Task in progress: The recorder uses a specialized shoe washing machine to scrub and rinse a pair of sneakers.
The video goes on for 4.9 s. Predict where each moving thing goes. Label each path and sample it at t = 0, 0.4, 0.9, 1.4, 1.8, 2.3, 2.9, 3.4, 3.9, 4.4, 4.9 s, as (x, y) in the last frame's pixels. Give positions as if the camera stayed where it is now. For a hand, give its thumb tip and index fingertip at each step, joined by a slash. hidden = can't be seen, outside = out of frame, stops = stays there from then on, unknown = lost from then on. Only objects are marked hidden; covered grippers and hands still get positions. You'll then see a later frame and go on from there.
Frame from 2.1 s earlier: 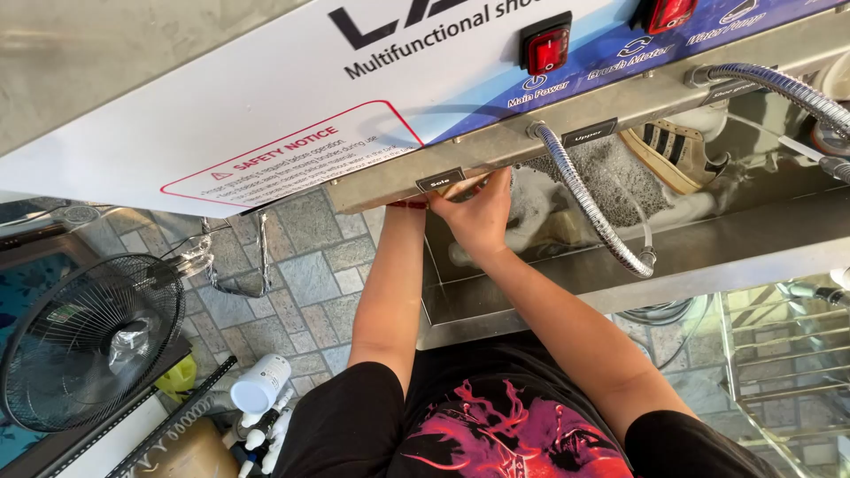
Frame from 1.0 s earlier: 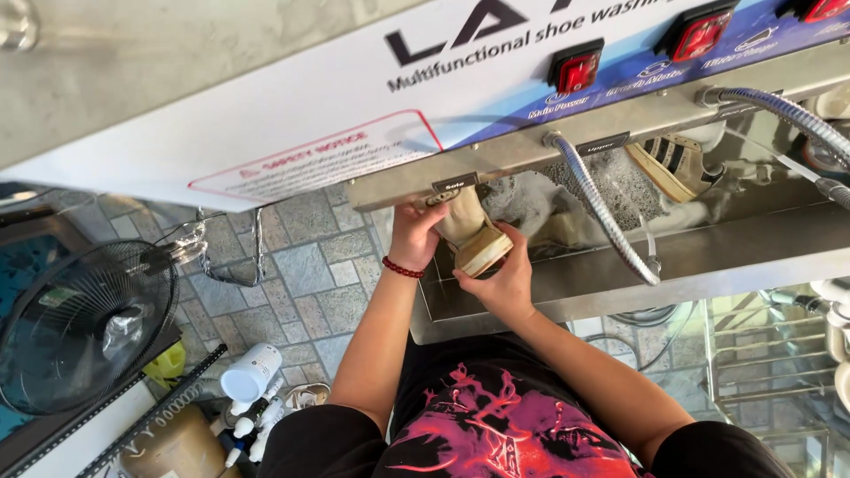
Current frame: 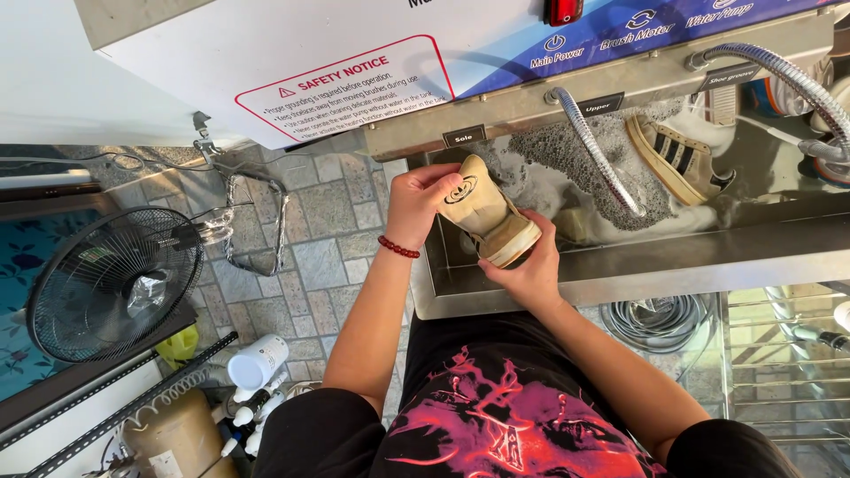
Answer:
beige sneaker with black stripes: (489, 215) (516, 220) (507, 213) (500, 216) (485, 231) (481, 208) (481, 211) (466, 202) (471, 209) stops
left hand: (457, 177)/(460, 169) (449, 181)/(459, 172) (447, 205)/(449, 196) (451, 237)/(455, 204) (460, 218)/(473, 215) (463, 168)/(461, 181) (462, 157)/(465, 148) (441, 163)/(450, 149) (435, 178)/(453, 156) (459, 169)/(465, 153) (454, 163)/(456, 162)
right hand: (482, 262)/(527, 210) (544, 249)/(549, 191) (566, 220)/(535, 189) (562, 202)/(516, 190) (534, 214)/(540, 192) (477, 202)/(495, 155) (484, 172)/(483, 155) (472, 177)/(481, 143) (480, 201)/(493, 150) (486, 220)/(480, 154) (489, 209)/(473, 164)

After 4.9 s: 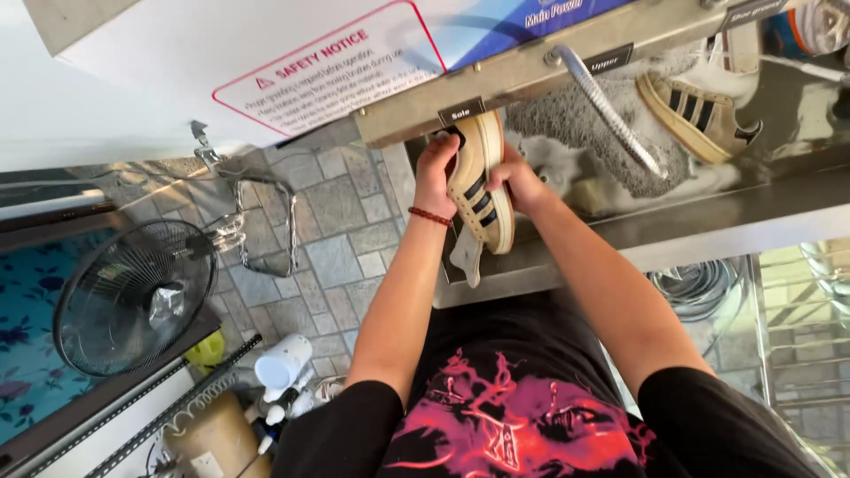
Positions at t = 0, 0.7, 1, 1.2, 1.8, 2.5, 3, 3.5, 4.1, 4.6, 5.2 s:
beige sneaker with black stripes: (479, 186) (495, 185) (501, 181) (497, 180) (493, 176) (496, 189) (501, 206) (510, 204) (489, 189) (490, 183) (483, 172)
left hand: (452, 139)/(454, 138) (454, 142)/(461, 137) (452, 146)/(460, 138) (443, 147)/(452, 138) (424, 142)/(435, 126) (455, 149)/(468, 139) (457, 157)/(444, 137) (456, 120)/(479, 125) (418, 118)/(428, 114) (428, 114)/(438, 114) (415, 112)/(432, 106)
right hand: (493, 183)/(472, 138) (507, 175)/(481, 138) (508, 167)/(475, 142) (499, 163)/(468, 144) (488, 157)/(477, 144) (503, 187)/(482, 156) (524, 186)/(499, 189) (530, 179)/(467, 179) (516, 174)/(497, 180) (507, 171)/(484, 176) (503, 153)/(477, 157)

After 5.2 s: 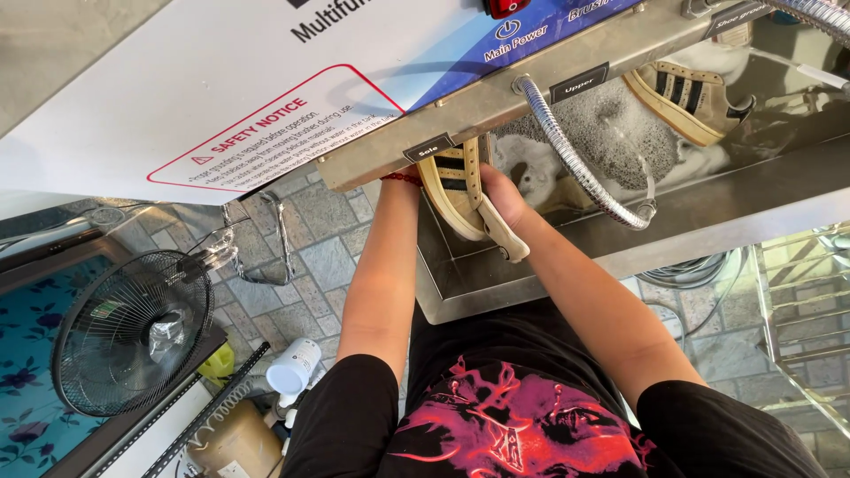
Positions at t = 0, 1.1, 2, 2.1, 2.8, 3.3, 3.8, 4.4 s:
beige sneaker with black stripes: (460, 179) (458, 179) (456, 211) (457, 216) (406, 318) (409, 390) (391, 419) (457, 372)
left hand: (383, 120)/(401, 111) (393, 154)/(410, 141) (398, 202)/(437, 178) (390, 208)/(436, 190) (322, 312)/(382, 280) (338, 373)/(410, 334) (311, 378)/(388, 355) (380, 330)/(447, 314)
right hand: (475, 165)/(449, 171) (451, 99)/(434, 102) (524, 158)/(472, 181) (512, 235)/(493, 197) (471, 354)/(467, 333) (417, 411)/(449, 414) (388, 467)/outside (494, 432)/(525, 380)

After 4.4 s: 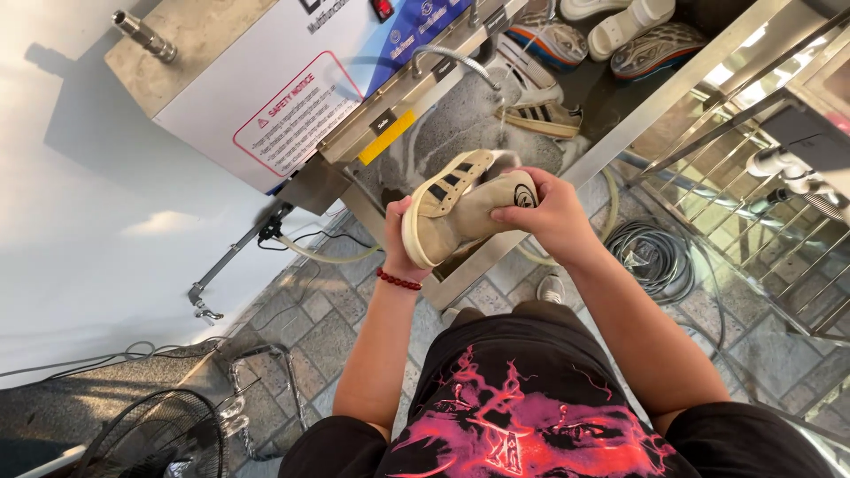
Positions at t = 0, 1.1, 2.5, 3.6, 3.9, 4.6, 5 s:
beige sneaker with black stripes: (462, 206) (499, 185) (618, 41) (515, 94) (508, 92) (507, 135) (498, 122)
left hand: (404, 198)/(444, 188) (458, 193)/(476, 178) (615, 62)/outside (529, 111)/(449, 84) (516, 120)/(434, 102) (500, 150)/(447, 122) (462, 132)/(451, 87)
right hand: (497, 214)/(500, 175) (541, 167)/(526, 144) (673, 21)/(635, 25) (540, 33)/(538, 61) (548, 20)/(540, 37) (543, 101)/(534, 98) (556, 127)/(542, 106)

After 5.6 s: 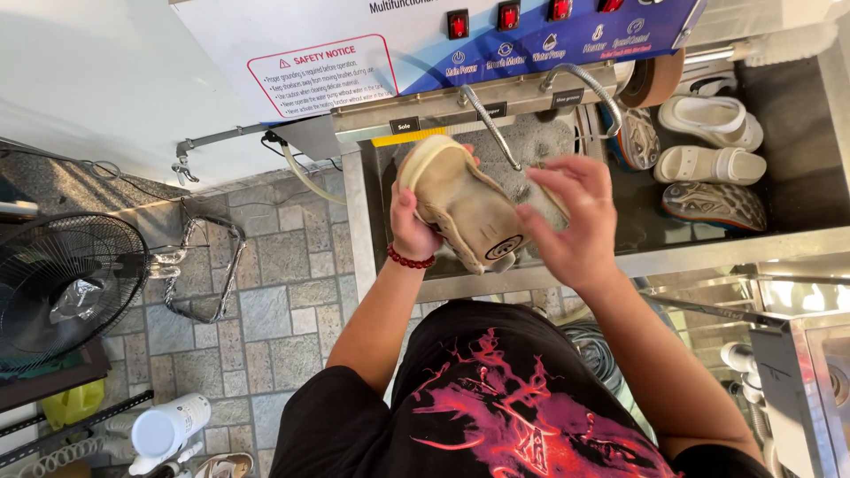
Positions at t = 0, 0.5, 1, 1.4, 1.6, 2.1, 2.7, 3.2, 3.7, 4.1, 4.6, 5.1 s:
beige sneaker with black stripes: (458, 203) (451, 185) (474, 182) (484, 186) (489, 191) (498, 190) (494, 199) (438, 207) (418, 203) (459, 200) (476, 185) (493, 183)
left hand: (400, 189)/(447, 139) (405, 183)/(456, 130) (446, 157)/(448, 111) (476, 160)/(458, 117) (481, 163)/(459, 123) (501, 168)/(462, 129) (474, 174)/(456, 133) (355, 187)/(408, 143) (335, 195)/(381, 147) (373, 181)/(428, 139) (389, 175)/(452, 108) (505, 256)/(552, 207)
right hand: (523, 208)/(532, 173) (457, 238)/(453, 180) (488, 202)/(496, 170) (491, 199)/(501, 182) (502, 203)/(490, 198) (517, 203)/(499, 200) (504, 223)/(500, 215) (503, 242)/(500, 200) (545, 204)/(553, 218) (528, 281)/(537, 228) (566, 261)/(588, 237) (590, 261)/(602, 245)

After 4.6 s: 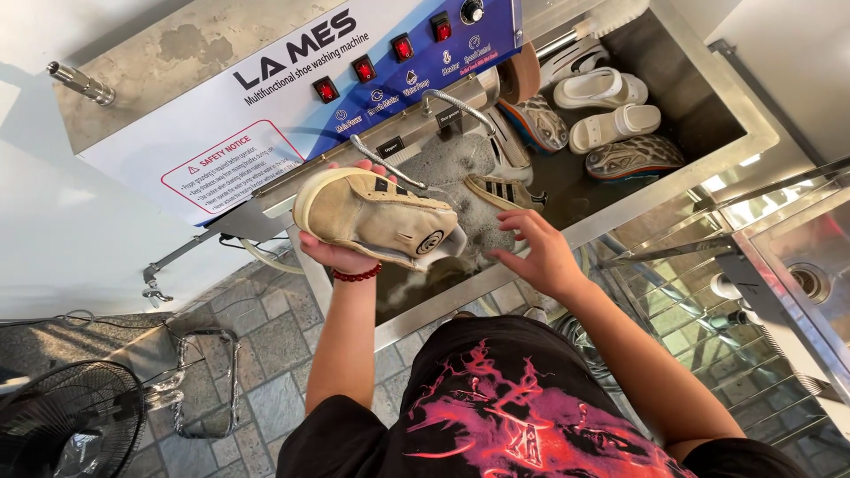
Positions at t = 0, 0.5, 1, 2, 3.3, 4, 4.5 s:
beige sneaker with black stripes: (379, 219) (391, 213) (302, 223) (312, 231) (281, 258) (257, 295) (283, 277)
grey insole: hidden hidden hidden hidden (452, 257) (460, 247) (457, 230)
left hand: (298, 237)/(335, 165) (429, 270)/(445, 215) (220, 262)/(228, 191) (252, 244)/(268, 188) (211, 291)/(226, 238) (186, 326)/(211, 273) (210, 305)/(234, 254)
right hand: (494, 256)/(502, 228) (520, 248)/(526, 231) (456, 251)/(457, 223) (240, 196)/(278, 198) (474, 260)/(466, 246) (467, 243)/(460, 237) (477, 242)/(460, 225)

